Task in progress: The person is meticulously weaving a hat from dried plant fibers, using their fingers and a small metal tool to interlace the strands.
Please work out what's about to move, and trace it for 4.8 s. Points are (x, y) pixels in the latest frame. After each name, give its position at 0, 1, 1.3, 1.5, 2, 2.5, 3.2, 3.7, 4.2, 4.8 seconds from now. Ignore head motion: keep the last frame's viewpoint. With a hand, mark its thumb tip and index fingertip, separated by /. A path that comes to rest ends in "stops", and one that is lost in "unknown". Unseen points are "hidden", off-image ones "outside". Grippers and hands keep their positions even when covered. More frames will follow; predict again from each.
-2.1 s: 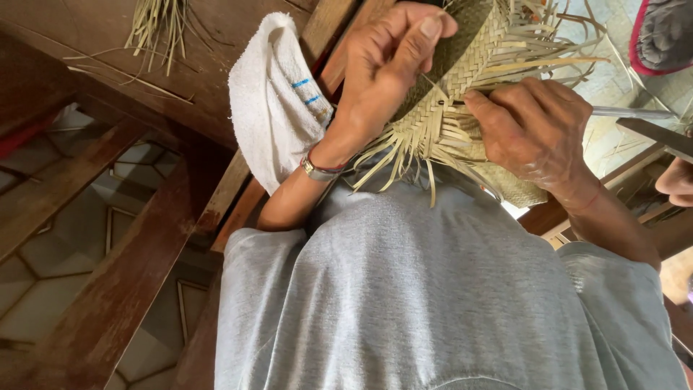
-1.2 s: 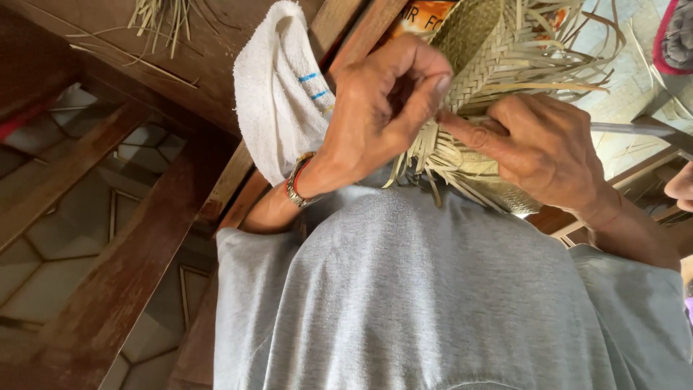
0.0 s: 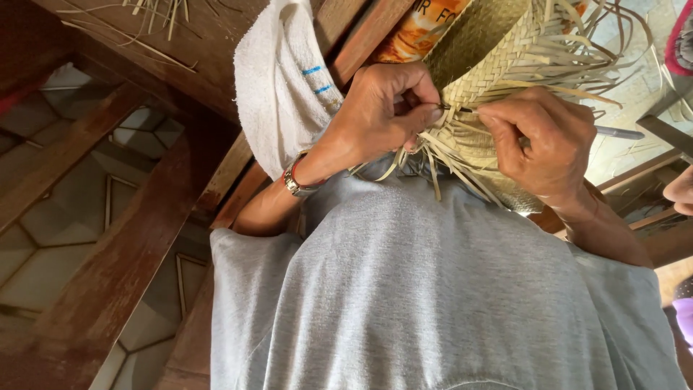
woven straw hat: (493, 87) (502, 93) (501, 93) (501, 93) (501, 90) (505, 98) (501, 109) (500, 115) stops
slim metal weaving tool: (544, 121) (540, 127) (539, 127) (539, 128) (542, 131) (555, 133) (574, 158) (590, 165) (595, 169) hidden
left hand: (440, 110)/(426, 119) (442, 113)/(433, 122) (440, 120)/(428, 129) (441, 119)/(429, 129) (460, 121)/(443, 122) (452, 124)/(448, 108) (458, 138)/(428, 143) (464, 122)/(429, 133) (471, 139)/(430, 135) (465, 131)/(438, 130)
right hand: (488, 100)/(486, 109) (490, 107)/(488, 112) (493, 108)/(489, 115) (491, 108)/(489, 115) (491, 109)/(489, 115) (495, 119)/(491, 125) (542, 144)/(470, 139) (574, 141)/(503, 133) (575, 144)/(513, 138) (593, 134)/(537, 129)

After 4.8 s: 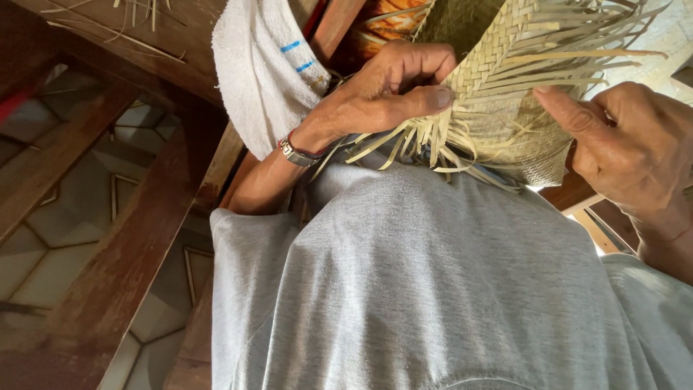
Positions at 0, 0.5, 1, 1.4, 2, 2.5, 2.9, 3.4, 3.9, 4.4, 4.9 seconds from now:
woven straw hat: (498, 76) (498, 75) (504, 70) (497, 63) (496, 58) (495, 54) (496, 55) (491, 60) (487, 61) stops
slim metal weaving tool: hidden hidden (602, 124) (599, 117) (588, 115) (582, 95) (576, 87) (567, 100) (558, 104) (555, 101) (562, 98)
left hand: (454, 96)/(425, 99) (455, 88)/(422, 92) (471, 81)/(442, 93) (456, 86)/(440, 94) (457, 76)/(432, 85) (454, 78)/(429, 85) (452, 102)/(473, 52) (456, 50)/(447, 61) (450, 70)/(453, 67) (430, 63)/(432, 45) (427, 76)/(436, 61)
right hand: (610, 90)/(544, 89) (618, 94)/(552, 96) (550, 104)/(496, 95) (547, 93)/(489, 82) (506, 78)/(485, 74) (508, 80)/(480, 79) (532, 68)/(495, 77) (522, 75)/(483, 82) (507, 73)/(474, 83) (500, 73)/(477, 86) (514, 76)/(485, 81)

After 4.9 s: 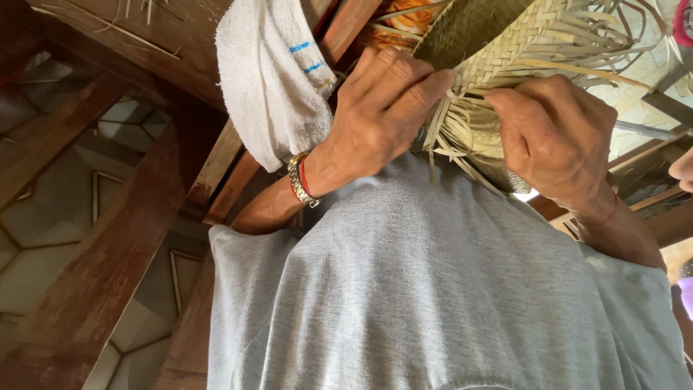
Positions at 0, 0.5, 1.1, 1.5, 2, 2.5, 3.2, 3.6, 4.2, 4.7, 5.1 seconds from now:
woven straw hat: (494, 70) (493, 68) (495, 71) (488, 83) (484, 54) (499, 26) (492, 27) (496, 34) (493, 39) (482, 46) (481, 55)
slim metal weaving tool: (563, 114) (570, 113) (569, 116) (573, 123) (570, 100) (577, 91) (561, 72) (566, 80) (573, 87) (560, 84) (556, 97)
left hand: (441, 85)/(450, 71) (443, 89)/(441, 71) (436, 89)/(452, 76) (434, 108)/(442, 111) (427, 89)/(434, 94) (448, 66)/(446, 68) (439, 61)/(439, 52) (441, 68)/(445, 60) (436, 84)/(444, 72) (428, 79)/(449, 72) (439, 96)/(445, 87)
right hand: (517, 91)/(491, 94) (525, 83)/(483, 90) (513, 92)/(497, 92) (514, 110)/(507, 116) (505, 95)/(498, 87) (502, 73)/(497, 79) (495, 63)/(496, 62) (499, 72)/(497, 73) (470, 100)/(474, 77) (453, 84)/(459, 81) (452, 99)/(457, 91)

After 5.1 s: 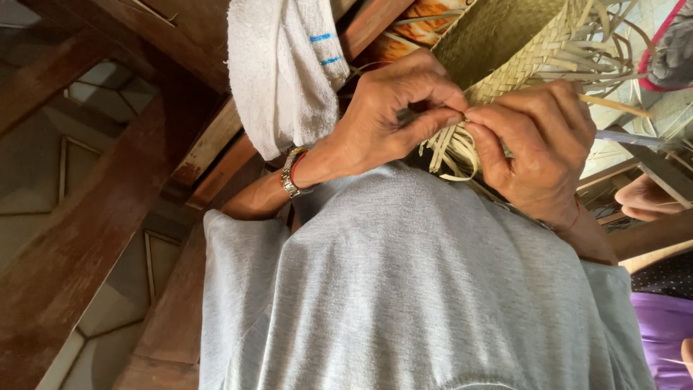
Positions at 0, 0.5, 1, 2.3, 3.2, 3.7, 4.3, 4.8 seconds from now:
woven straw hat: (502, 81) (508, 87) (508, 88) (514, 84) (514, 90) stops
slim metal weaving tool: (563, 130) (559, 140) (554, 141) (558, 135) (556, 138) (565, 137) (576, 147) (580, 155)
left hand: (460, 114)/(466, 107) (461, 109)/(458, 112) (457, 109)/(455, 110) (476, 112)/(467, 107) (471, 104)/(449, 115) (474, 108)/(447, 112) stops
right hand: (469, 118)/(472, 110) (524, 121)/(515, 124) (513, 114)/(510, 116) (522, 112)/(520, 114) (514, 118)/(514, 117) (513, 119)/(515, 118) (542, 126)/(485, 122) (528, 127)/(478, 119)

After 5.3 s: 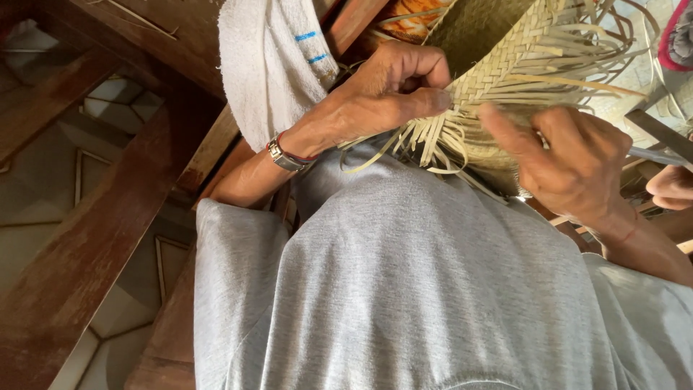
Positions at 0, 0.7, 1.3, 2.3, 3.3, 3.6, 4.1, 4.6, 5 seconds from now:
woven straw hat: (498, 76) (503, 88) (507, 97) (510, 102) (510, 106) (509, 103) (517, 102) (532, 125) (531, 134)
slim metal weaving tool: (585, 141) (537, 153) (532, 166) (525, 177) (523, 179) (525, 174) (539, 162) (622, 210) (607, 194)
left hand: (453, 99)/(429, 105) (472, 111)/(444, 120) (476, 120)/(454, 130) (481, 124)/(463, 132) (481, 143)/(452, 137) (476, 135)/(449, 132) (487, 127)/(455, 132) (500, 133)/(463, 139) (493, 145)/(464, 149)
right hand: (550, 118)/(489, 108) (493, 122)/(494, 125) (491, 131)/(500, 134) (496, 132)/(504, 141) (500, 140)/(504, 155) (513, 143)/(504, 160) (503, 136)/(514, 135) (617, 203)/(621, 200) (555, 171)/(553, 165)

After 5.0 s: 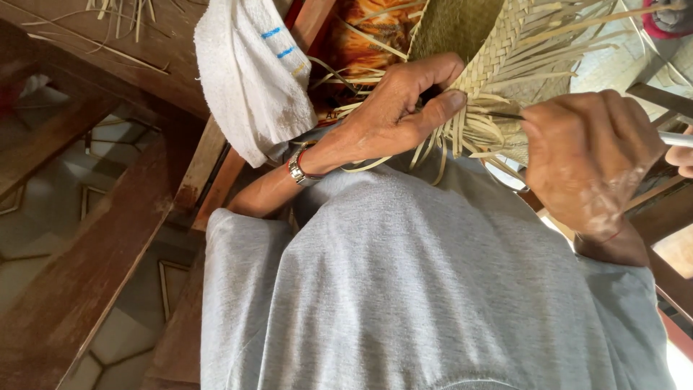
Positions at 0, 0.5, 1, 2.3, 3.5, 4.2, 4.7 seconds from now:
woven straw hat: (498, 74) (496, 75) (493, 73) (487, 72) (476, 70) (470, 65) (466, 63)
slim metal weaving tool: (596, 128) (592, 129) (576, 114) (564, 100) (554, 94) (546, 101) (541, 103)
left hand: (462, 94)/(436, 105) (465, 95)/(437, 107) (464, 93)/(439, 106) (459, 90)/(430, 102) (440, 100)/(438, 100) (441, 58)/(441, 63) (427, 41)/(433, 48)
right hand: (536, 115)/(535, 112) (561, 114)/(511, 103) (548, 108)/(505, 99) (527, 95)/(493, 96) (499, 83)/(480, 89) (486, 85)/(471, 90) (491, 85)/(467, 91)

